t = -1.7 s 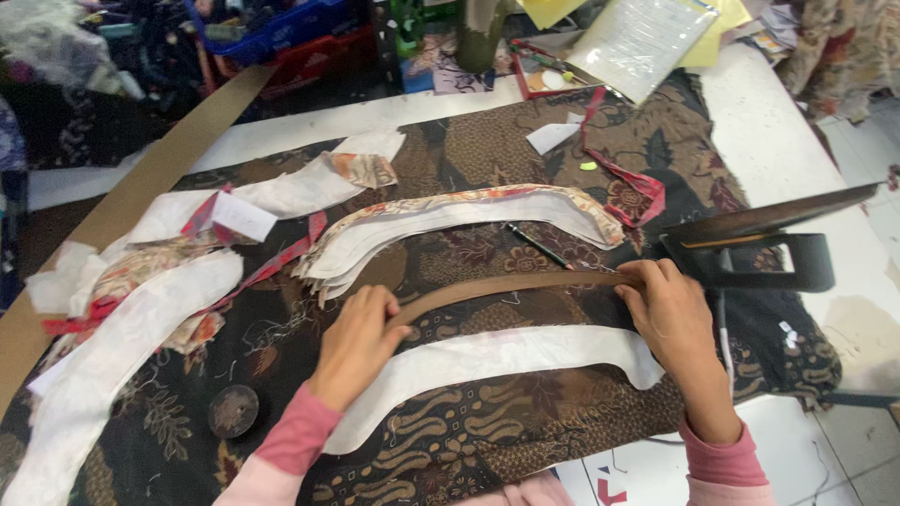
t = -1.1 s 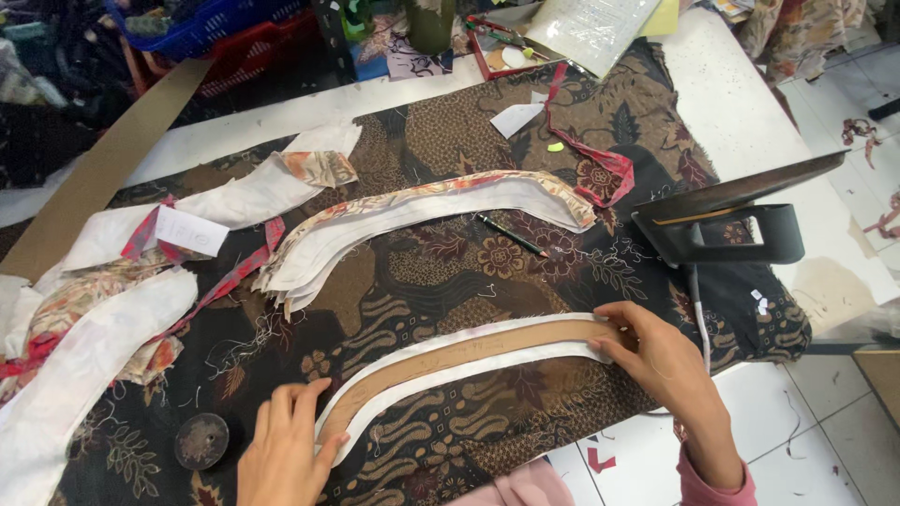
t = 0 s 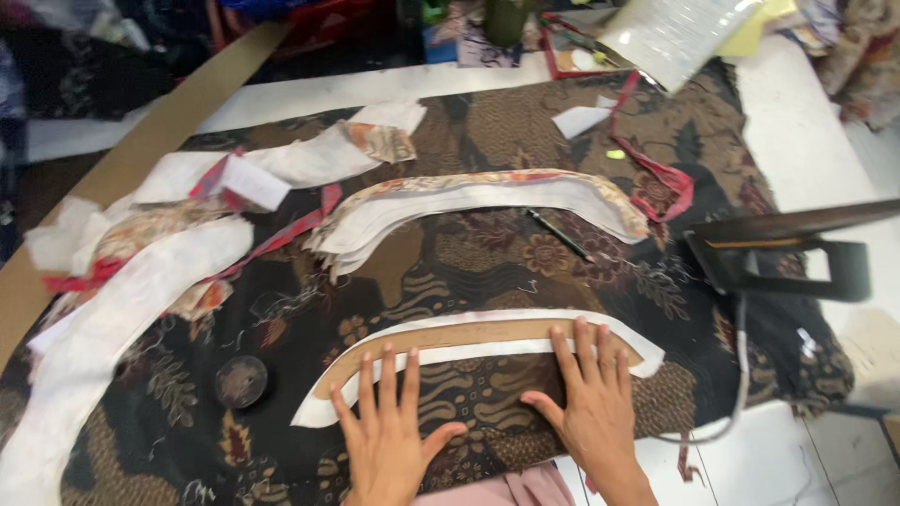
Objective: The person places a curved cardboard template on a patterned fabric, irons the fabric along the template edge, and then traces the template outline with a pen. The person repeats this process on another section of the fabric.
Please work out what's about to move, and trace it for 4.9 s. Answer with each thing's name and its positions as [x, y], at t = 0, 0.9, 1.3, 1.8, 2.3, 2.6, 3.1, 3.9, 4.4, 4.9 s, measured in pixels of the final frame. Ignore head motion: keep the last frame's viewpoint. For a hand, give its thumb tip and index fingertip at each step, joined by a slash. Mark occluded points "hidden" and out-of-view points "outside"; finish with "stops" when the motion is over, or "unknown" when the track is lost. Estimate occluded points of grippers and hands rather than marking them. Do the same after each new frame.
round dark metal weight: [242, 381] [242, 381] [242, 381] [242, 381] [242, 381] [242, 381] [242, 381] [242, 381] [239, 382] [351, 358]
left hand: [465, 427]/[410, 353] [461, 437]/[391, 356] [463, 441]/[391, 357] [473, 433]/[401, 355] [479, 432]/[419, 357] [477, 431]/[418, 355] [465, 432]/[394, 355] [466, 439]/[393, 362] [266, 387]/[213, 346] [381, 378]/[352, 326]
right hand: [523, 395]/[559, 327] [532, 387]/[553, 329] [525, 390]/[550, 337] [518, 402]/[545, 340] [519, 402]/[553, 332] [518, 401]/[553, 331] [513, 406]/[538, 342] [518, 399]/[544, 342] [518, 401]/[544, 340] [517, 394]/[549, 333]

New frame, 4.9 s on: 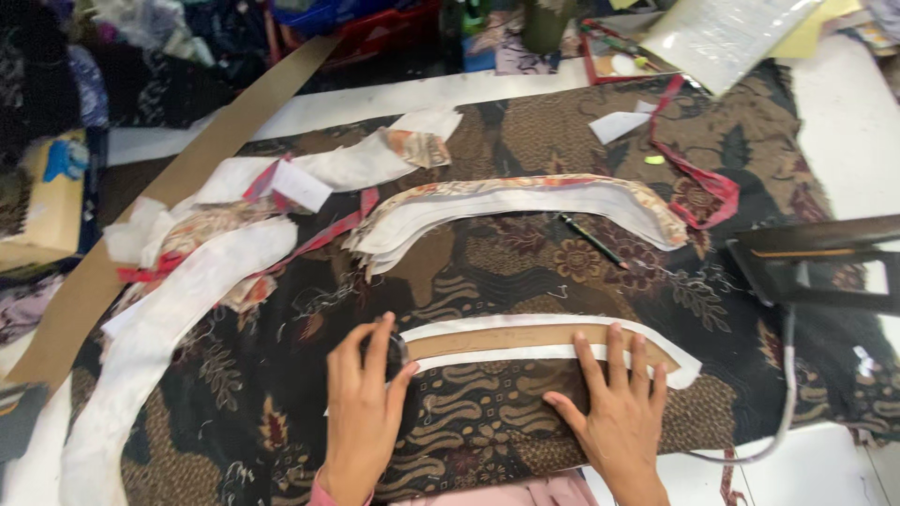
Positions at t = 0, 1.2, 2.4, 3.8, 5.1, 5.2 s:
curved white-backed floral fabric piece: [506, 353] [505, 358] [495, 350] [497, 353] [490, 352] [488, 350]
dark gray and silver iron: [823, 267] [823, 267] [823, 267] [755, 393] [725, 339] [722, 335]
left hand: [411, 370]/[386, 320] [635, 343]/[639, 328] [656, 340]/[677, 343] [660, 342]/[671, 342] [599, 312]/[598, 311] [596, 313]/[600, 310]
right hand: [545, 396]/[579, 336] [679, 367]/[693, 338] [690, 363]/[690, 350] [721, 375]/[769, 379] [687, 334]/[709, 317] [686, 332]/[704, 312]

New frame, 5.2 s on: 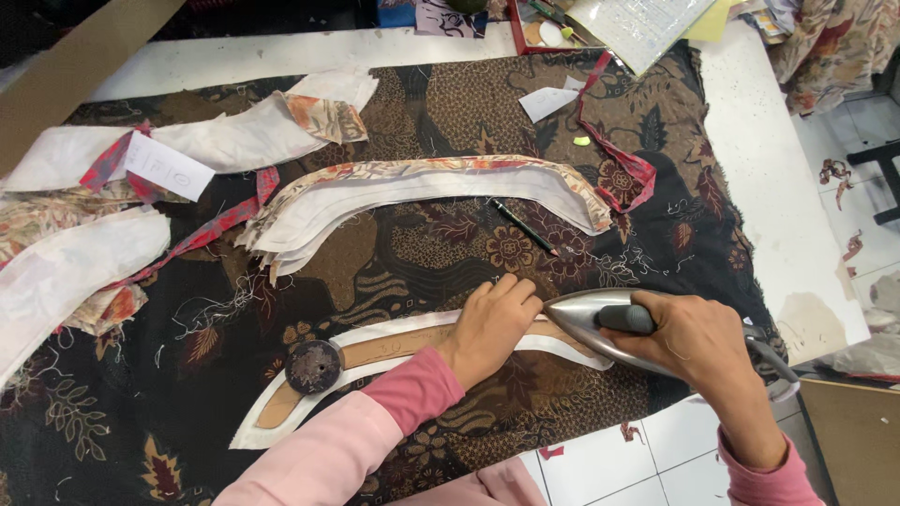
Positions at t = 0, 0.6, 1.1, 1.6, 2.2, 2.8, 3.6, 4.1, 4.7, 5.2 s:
curved white-backed floral fabric piece: [412, 356] [414, 358] [440, 356] [442, 354] [431, 359] [420, 361] [406, 364] [397, 362] [370, 372] [356, 377]
round dark metal weight: [314, 367] [314, 367] [314, 367] [314, 367] [314, 367] [314, 367] [269, 378] [243, 374] [169, 393] [169, 393]
dark gray and silver iron: [633, 327] [612, 322] [583, 319] [566, 318] [530, 319] [502, 315] [463, 311] [437, 310] [400, 318] [375, 321]
left hand: [525, 316]/[529, 313] [495, 322]/[503, 315] [444, 334]/[449, 327] [441, 336]/[448, 327] [411, 340]/[413, 331] [386, 347]/[392, 338] [344, 363]/[349, 334] [321, 373]/[325, 353] [289, 386]/[290, 362] [271, 396]/[265, 383]
right hand: [609, 334]/[625, 313] [585, 330]/[608, 312] [561, 335]/[588, 316] [540, 332]/[568, 311] [505, 341]/[531, 316] [479, 336]/[503, 309] [443, 338]/[465, 307] [422, 342]/[439, 305] [382, 353]/[396, 312] [359, 361]/[364, 310]

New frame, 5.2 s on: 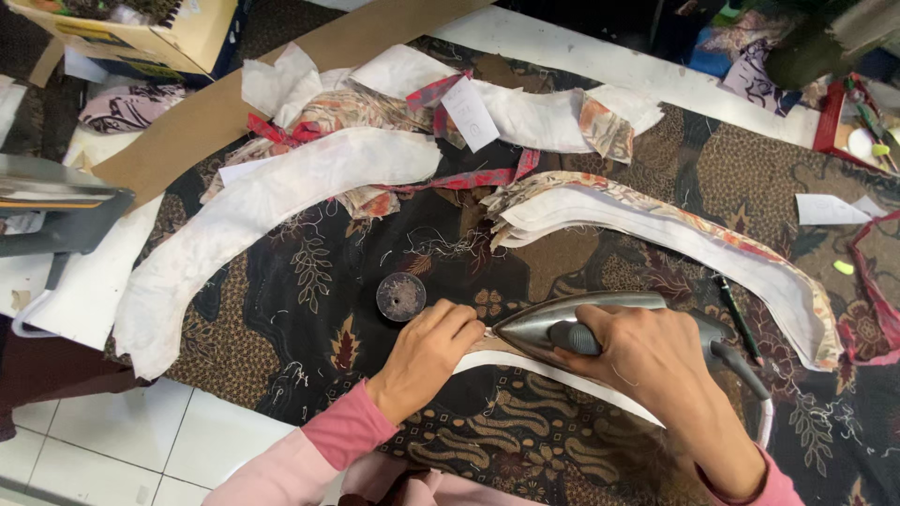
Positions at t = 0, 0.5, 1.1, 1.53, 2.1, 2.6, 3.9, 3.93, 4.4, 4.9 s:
curved white-backed floral fabric piece: [534, 367] [532, 365] [538, 365] [544, 363] [542, 363] [539, 359] [610, 379] stops
dark gray and silver iron: [588, 330] [566, 323] [541, 310] [526, 302] [512, 302] [505, 302] [490, 368] [497, 372] outside outside
dark green pencil: [738, 319] [738, 319] [738, 319] [738, 319] [738, 319] [738, 319] [738, 319] [738, 319] [738, 319] [760, 380]
left hand: [474, 343]/[476, 330] [460, 348]/[466, 327] [434, 358]/[445, 337] [422, 367]/[428, 345] [415, 373]/[418, 353] [408, 371]/[403, 346] [350, 318]/[359, 299] [361, 316]/[372, 297] [674, 330]/[710, 322] [774, 353]/[782, 351]
right hand: [559, 358]/[579, 316] [542, 355]/[556, 312] [516, 348]/[537, 309] [504, 341]/[517, 298] [500, 312]/[485, 297] [493, 341]/[493, 302] [460, 412]/[467, 387] [480, 418]/[493, 390] outside outside

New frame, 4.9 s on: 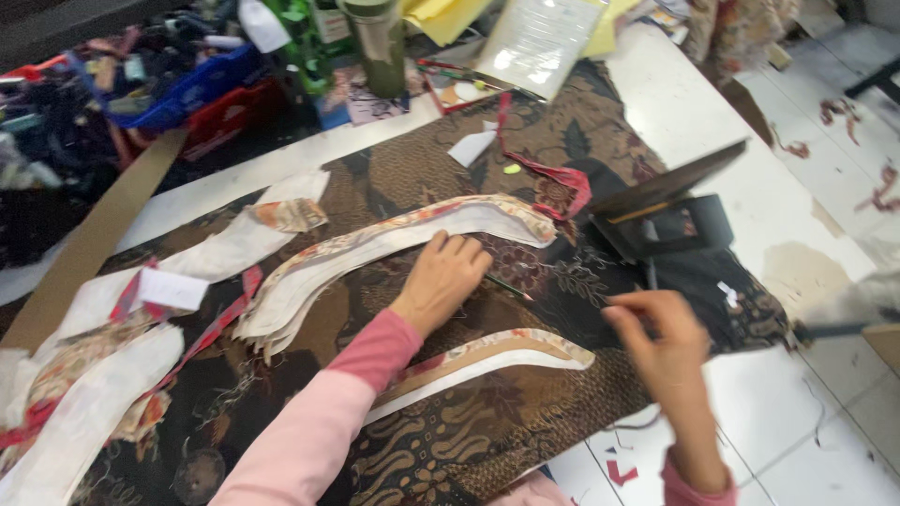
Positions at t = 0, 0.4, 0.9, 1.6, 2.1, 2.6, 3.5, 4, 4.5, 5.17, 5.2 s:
dark green pencil: [502, 285] [596, 336] [632, 354] [619, 345] [612, 372] [609, 377] [607, 371] [602, 366] [595, 358] [581, 354] [574, 352]
left hand: [475, 268]/[479, 262] [585, 337]/[586, 328] [555, 340]/[561, 337] [553, 347]/[559, 346] [560, 339]/[565, 339] [562, 338]/[566, 340] [561, 336]/[566, 339] [556, 334]/[562, 340] [554, 334]/[558, 341] [533, 328]/[533, 334] [533, 328]/[533, 334]
right hand: [610, 311]/[621, 297] [594, 354]/[594, 326] [617, 355]/[627, 342] [602, 345]/[612, 337] [591, 360]/[605, 353] [585, 361]/[599, 356] [583, 360]/[594, 353] [575, 358]/[586, 352] [571, 356]/[581, 349] [554, 348]/[563, 342] [550, 347]/[559, 341]

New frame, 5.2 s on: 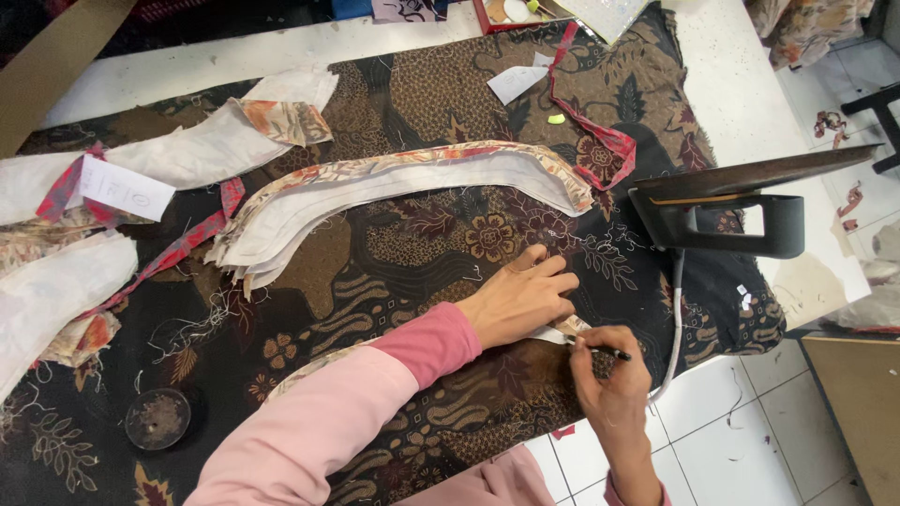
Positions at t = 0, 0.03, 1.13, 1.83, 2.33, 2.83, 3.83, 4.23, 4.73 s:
dark green pencil: [600, 349] [593, 345] [596, 340] [573, 329] [563, 332] [512, 337] [521, 330] [504, 334] [479, 342]
left hand: [557, 313]/[553, 319] [557, 313]/[553, 319] [554, 314]/[548, 315] [521, 313]/[512, 317] [520, 312]/[511, 317] [460, 324]/[455, 327] [440, 335]/[446, 338] [429, 338]/[437, 339] [398, 346]/[404, 341]
right hand: [578, 341]/[593, 338] [573, 339]/[588, 335] [572, 333]/[586, 330] [550, 324]/[563, 320] [542, 326]/[554, 321] [495, 337]/[505, 331] [497, 328]/[506, 321] [483, 334]/[492, 327] [455, 343]/[464, 335]

